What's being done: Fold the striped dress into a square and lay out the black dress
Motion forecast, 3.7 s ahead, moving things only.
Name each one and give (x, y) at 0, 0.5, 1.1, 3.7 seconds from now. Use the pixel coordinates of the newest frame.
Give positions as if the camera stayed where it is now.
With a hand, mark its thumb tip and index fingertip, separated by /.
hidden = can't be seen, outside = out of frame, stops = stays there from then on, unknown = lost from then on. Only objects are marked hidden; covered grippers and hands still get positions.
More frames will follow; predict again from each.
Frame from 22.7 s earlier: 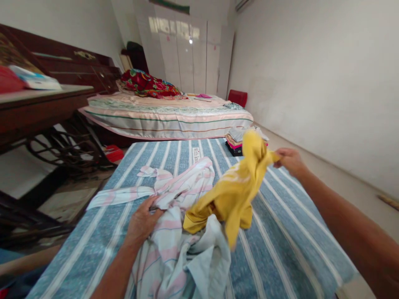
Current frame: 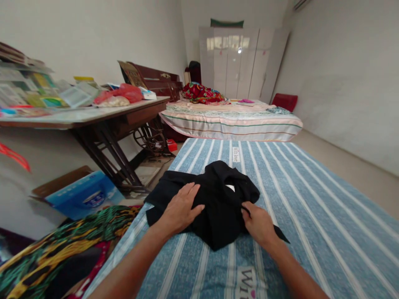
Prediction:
black dress: (213, 203) (228, 209) (221, 230) (250, 171)
left hand: (201, 205)/(199, 187) (211, 235)/(208, 233) (215, 201)/(222, 184) (213, 124)/(213, 120)
right hand: (245, 210)/(241, 205) (301, 192)/(298, 194) (270, 269)/(258, 239) unknown

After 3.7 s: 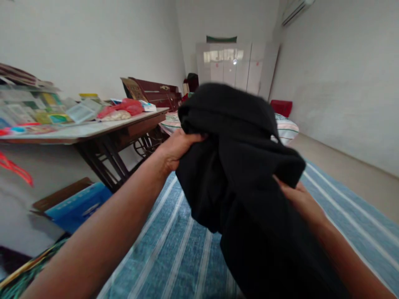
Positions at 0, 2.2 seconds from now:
black dress: (243, 179) (225, 183)
left hand: (207, 137)/(208, 132) (196, 181)/(194, 186)

